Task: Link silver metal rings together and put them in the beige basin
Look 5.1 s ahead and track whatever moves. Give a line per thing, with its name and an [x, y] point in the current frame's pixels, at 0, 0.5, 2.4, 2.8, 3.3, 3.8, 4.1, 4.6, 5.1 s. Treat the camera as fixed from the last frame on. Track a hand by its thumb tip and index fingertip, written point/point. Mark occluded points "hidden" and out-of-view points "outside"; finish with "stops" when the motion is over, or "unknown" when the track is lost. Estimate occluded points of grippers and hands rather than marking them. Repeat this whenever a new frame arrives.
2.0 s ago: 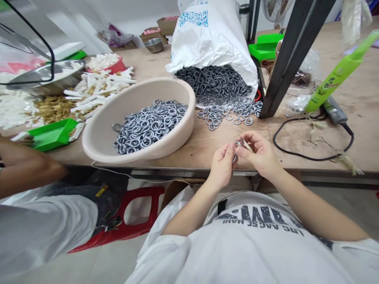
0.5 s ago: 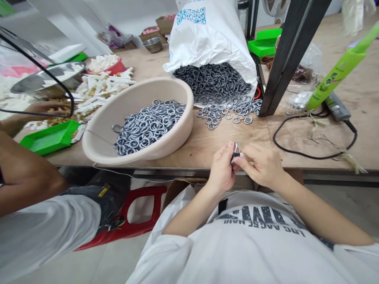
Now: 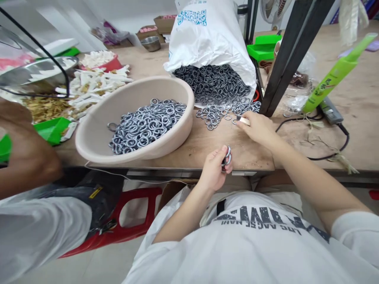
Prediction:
small knife with pale handle: [243, 120] [245, 139] [257, 147] [257, 148] [258, 147] [255, 146] [244, 136] [228, 121] [241, 133]
left hand: [230, 147]/[232, 155] [226, 138]/[230, 144] unknown
right hand: [238, 124]/[244, 121] [235, 136]/[237, 142] [254, 149]/[256, 148] [255, 150]/[256, 148] [258, 149]/[258, 146] [251, 147]/[253, 144] unknown

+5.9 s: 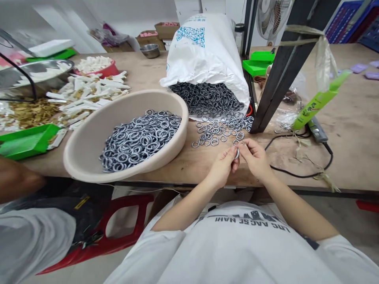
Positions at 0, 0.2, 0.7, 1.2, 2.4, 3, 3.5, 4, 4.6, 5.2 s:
small knife with pale handle: [246, 146] [239, 155] [238, 149] [236, 145] [232, 147] [225, 140] [229, 151] [230, 160] [223, 147] [210, 161]
bunch of silver rings: [236, 153] [231, 153] [231, 157] [217, 155] [227, 163] [207, 155] [224, 163] [226, 159] [217, 165] [204, 164]
left hand: [236, 145]/[236, 160] [230, 144]/[231, 161] [232, 151]/[229, 166] [219, 149]/[223, 148] [225, 151]/[225, 167] [208, 149]/[214, 151] [225, 153]/[225, 167] [227, 153]/[226, 168] [216, 158]/[217, 174] [202, 154]/[206, 168]
right hand: [239, 148]/[237, 149] [236, 158]/[238, 160] [238, 150]/[242, 157] [231, 148]/[234, 153] [232, 151]/[239, 160] [222, 144]/[225, 147] [224, 155]/[224, 155] [231, 160]/[235, 167] [213, 149]/[222, 155] [207, 166]/[219, 170]

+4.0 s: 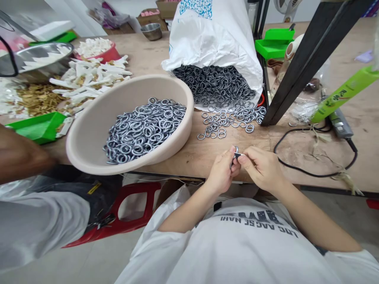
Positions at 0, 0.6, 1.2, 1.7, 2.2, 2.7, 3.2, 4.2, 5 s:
small knife with pale handle: [240, 155] [232, 141] [217, 156] [221, 153] [220, 156] [220, 131] [234, 147] [228, 159] [230, 138]
bunch of silver rings: [235, 155] [225, 161] [211, 159] [213, 161] [214, 159] [206, 161] [223, 156] [223, 160] [213, 158]
left hand: [237, 147]/[235, 164] [224, 153]/[225, 170] [209, 147]/[213, 163] [213, 149]/[216, 168] [215, 152]/[217, 171] [207, 149]/[211, 148] [219, 149]/[224, 161] [221, 147]/[223, 162] [208, 143]/[217, 150]
right hand: [241, 156]/[245, 163] [221, 142]/[230, 150] [214, 161]/[227, 165] [220, 155]/[233, 162] [220, 156]/[234, 162] [218, 135]/[220, 132] [224, 147]/[229, 153] [226, 162]/[238, 168] [220, 139]/[223, 147]

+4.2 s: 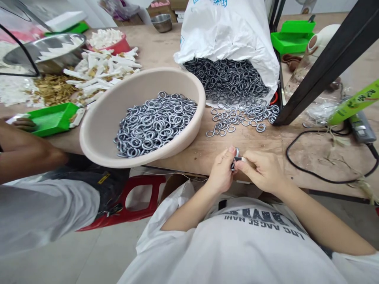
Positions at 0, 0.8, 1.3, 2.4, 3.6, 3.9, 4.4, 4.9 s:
small knife with pale handle: [240, 159] [243, 137] [249, 144] [255, 129] [241, 157] [243, 157] [252, 121] [251, 145]
bunch of silver rings: [235, 159] [224, 157] [236, 159] [238, 165] [236, 160] [237, 160] [231, 161] [240, 155]
left hand: [234, 146]/[235, 161] [220, 141]/[228, 149] [235, 146]/[237, 159] [239, 152]/[238, 167] [236, 145]/[236, 160] [237, 146]/[237, 161] [233, 147]/[236, 149] [239, 145]/[241, 147]
right hand: [238, 162]/[250, 169] [232, 137]/[234, 146] [240, 148]/[240, 150] [250, 131]/[256, 141] [242, 162]/[251, 168] [241, 161]/[250, 169] [252, 124]/[256, 123] [242, 144]/[243, 147]

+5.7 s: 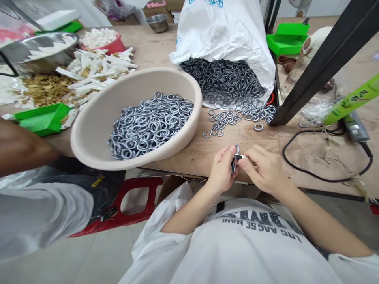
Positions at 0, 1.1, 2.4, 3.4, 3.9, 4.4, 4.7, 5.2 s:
small knife with pale handle: [240, 157] [250, 156] [258, 123] [250, 146] [247, 154] [245, 134] [251, 129] [257, 147]
bunch of silver rings: [235, 159] [237, 164] [230, 161] [239, 155] [243, 157] hidden hidden hidden
bunch of silver rings: hidden hidden hidden hidden hidden hidden [245, 135] [246, 146]
left hand: [237, 145]/[235, 156] [240, 149]/[238, 160] [235, 146]/[239, 148] [240, 139]/[241, 153] [246, 142]/[244, 154] unknown
right hand: [241, 162]/[246, 166] [243, 156]/[243, 150] [255, 127]/[259, 126] [246, 149]/[245, 153] [246, 156]/[253, 162] [241, 139]/[243, 132] [244, 135]/[247, 133] [245, 151]/[244, 142]

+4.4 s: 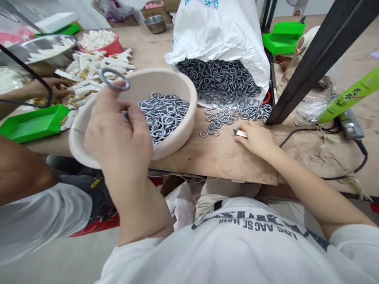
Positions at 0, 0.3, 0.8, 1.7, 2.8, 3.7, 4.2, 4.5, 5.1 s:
small knife with pale handle: [240, 133] [246, 128] [250, 146] [241, 149] [221, 131] [233, 154] [244, 133] [209, 133] [239, 148]
bunch of silver rings: hidden [240, 134] [239, 145] [237, 149] [208, 151] [229, 151] [229, 158] [201, 153] [224, 152]
right hand: [237, 138]/[239, 131] [238, 135]/[241, 132] [237, 149]/[237, 141] [239, 155]/[244, 161] [211, 136]/[216, 141] [231, 160]/[240, 167] [240, 139]/[245, 150] [209, 135]/[211, 132] [226, 150]/[228, 148]

